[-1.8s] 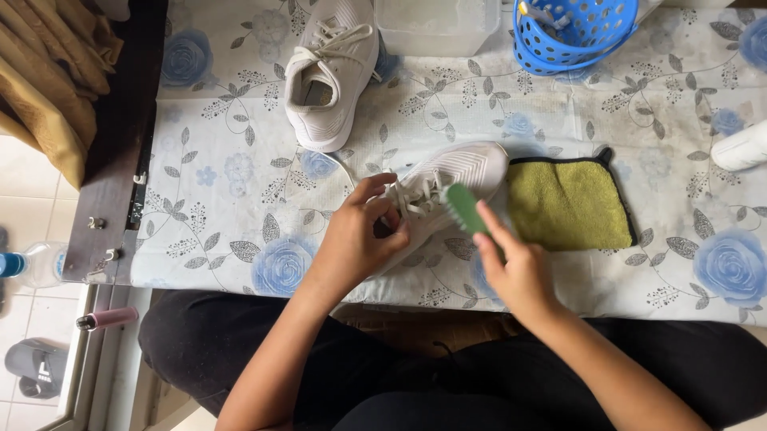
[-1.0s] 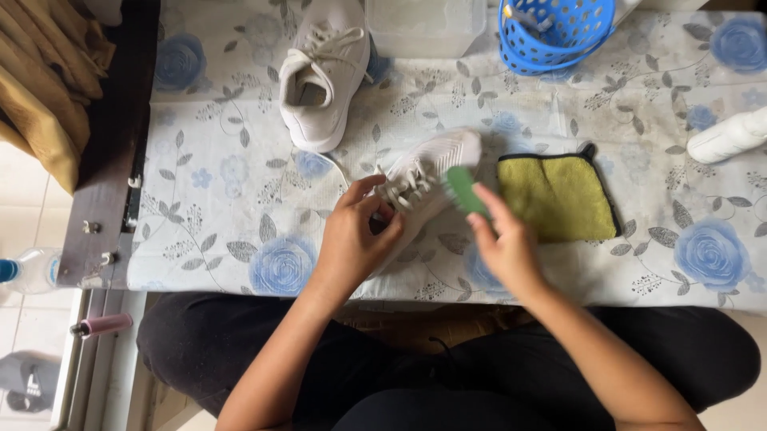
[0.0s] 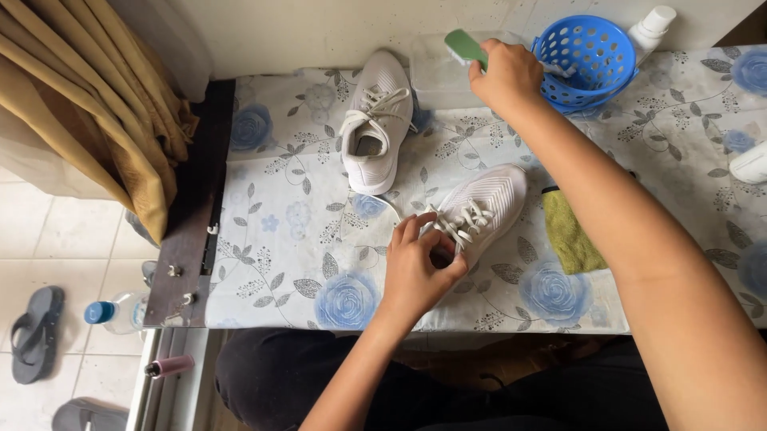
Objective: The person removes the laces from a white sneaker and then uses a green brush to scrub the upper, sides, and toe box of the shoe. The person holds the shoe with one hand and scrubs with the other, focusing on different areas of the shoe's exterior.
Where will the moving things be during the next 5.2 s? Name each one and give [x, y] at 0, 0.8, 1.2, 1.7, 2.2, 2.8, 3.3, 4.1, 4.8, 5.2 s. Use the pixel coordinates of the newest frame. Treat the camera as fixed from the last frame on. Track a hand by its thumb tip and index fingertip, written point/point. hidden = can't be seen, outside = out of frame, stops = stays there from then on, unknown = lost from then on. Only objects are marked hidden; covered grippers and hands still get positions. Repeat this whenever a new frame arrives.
white sneaker: [467, 224] [473, 225] [480, 217] [484, 216] [486, 213] [478, 211] [475, 215] [478, 211] [475, 217] [473, 218]
green scrub brush: [473, 53] [507, 159] [502, 246] [526, 217] [497, 259] [490, 260] [517, 213] [492, 238] [508, 214] [517, 204]
right hand: [476, 63]/[482, 48] [523, 180]/[519, 169] [517, 235]/[531, 255] [548, 216]/[558, 246] [520, 254]/[530, 280] [511, 257]/[522, 287] [538, 213]/[546, 244] [513, 240]/[514, 261] [525, 216]/[532, 243] [539, 209]/[543, 222]

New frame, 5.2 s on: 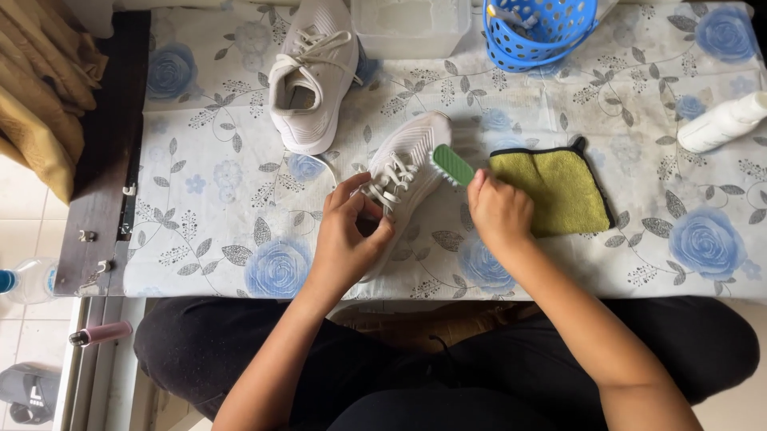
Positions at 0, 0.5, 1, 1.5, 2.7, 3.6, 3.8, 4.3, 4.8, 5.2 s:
white sneaker: [397, 186] [396, 183] [402, 189] [408, 190] [376, 193] [410, 202] [410, 203] [412, 199] stops
green scrub brush: [459, 170] [416, 244] [461, 175] [429, 226] [452, 185] [469, 186] [482, 172] [440, 214] [415, 251] [420, 254]
left hand: [389, 223]/[380, 223] [378, 215]/[373, 217] [361, 202]/[361, 206] [368, 207]/[363, 203] [344, 217]/[336, 215] [372, 202]/[365, 198] [366, 202]/[361, 202] [377, 206]/[369, 211] [347, 201]/[366, 211] [340, 210]/[369, 211]
right hand: [478, 175]/[485, 190] [433, 240]/[435, 247] [481, 176]/[480, 199] [449, 226]/[450, 232] [469, 183]/[468, 218] [485, 186]/[494, 209] [494, 181]/[502, 203] [443, 240]/[459, 220] [420, 270]/[432, 260] [423, 273]/[435, 260]

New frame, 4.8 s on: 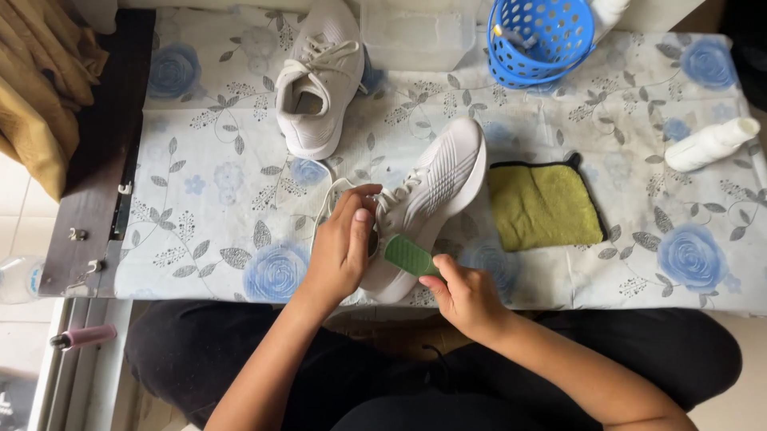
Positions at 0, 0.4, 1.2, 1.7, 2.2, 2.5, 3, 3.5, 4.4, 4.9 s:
white sneaker: [425, 206] [426, 209] [430, 214] [424, 212] [426, 208] [430, 209] [433, 206] [435, 206] [442, 211] [435, 208]
green scrub brush: [417, 260] [422, 263] [420, 279] [453, 221] [454, 221] [475, 199] [452, 221] [448, 228] [490, 175] [450, 226]
left hand: [359, 209]/[375, 219] [353, 218]/[379, 220] [377, 220]/[395, 223] [366, 211]/[381, 219] [374, 214]/[384, 221] [377, 215]/[387, 222] [383, 217]/[390, 223] [386, 217]/[397, 222] [407, 224]/[413, 224] [408, 224]/[397, 220]
right hand: [423, 279]/[434, 269] [425, 282]/[436, 269] [424, 291]/[436, 279] [454, 247]/[467, 235] [453, 247]/[462, 237] [476, 223]/[489, 214] [455, 243]/[466, 233] [458, 246]/[466, 234] [490, 202]/[505, 186] [456, 248]/[466, 231]

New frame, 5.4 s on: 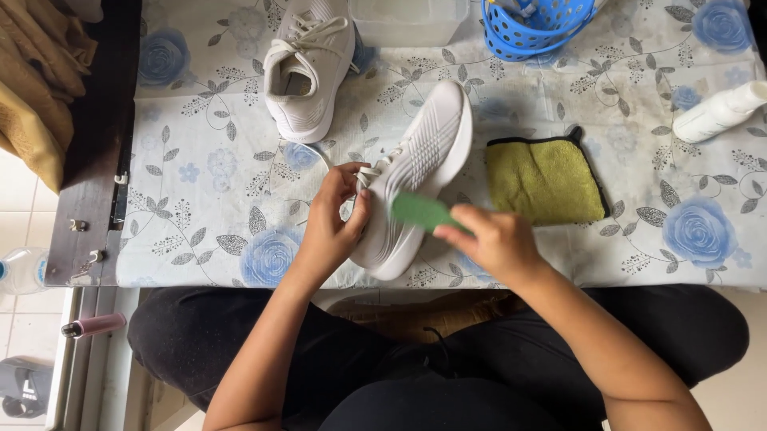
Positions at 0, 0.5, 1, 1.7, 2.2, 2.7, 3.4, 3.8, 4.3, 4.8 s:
white sneaker: [415, 181] [412, 175] [414, 177] [416, 180] [412, 179] [417, 185] [426, 176] stops
green scrub brush: [430, 214] [466, 171] [435, 220] [437, 218] [442, 189] [472, 164] [472, 154] [449, 185] [442, 193] [439, 199]
left hand: [364, 190]/[360, 193] [366, 189]/[361, 190] [367, 187]/[362, 186] [359, 184]/[367, 187] [349, 184]/[374, 186] [363, 193]/[384, 197] [377, 198]/[398, 194] [384, 202]/[382, 186] [373, 198]/[384, 185] [375, 200]/[388, 189]
right hand: [442, 231]/[454, 217] [471, 194]/[489, 183] [448, 233]/[455, 219] [444, 237]/[451, 224] [447, 206]/[454, 206] [470, 191]/[486, 182] [473, 179]/[495, 170] [456, 207]/[472, 210] [446, 216]/[468, 219] [442, 217]/[460, 224]

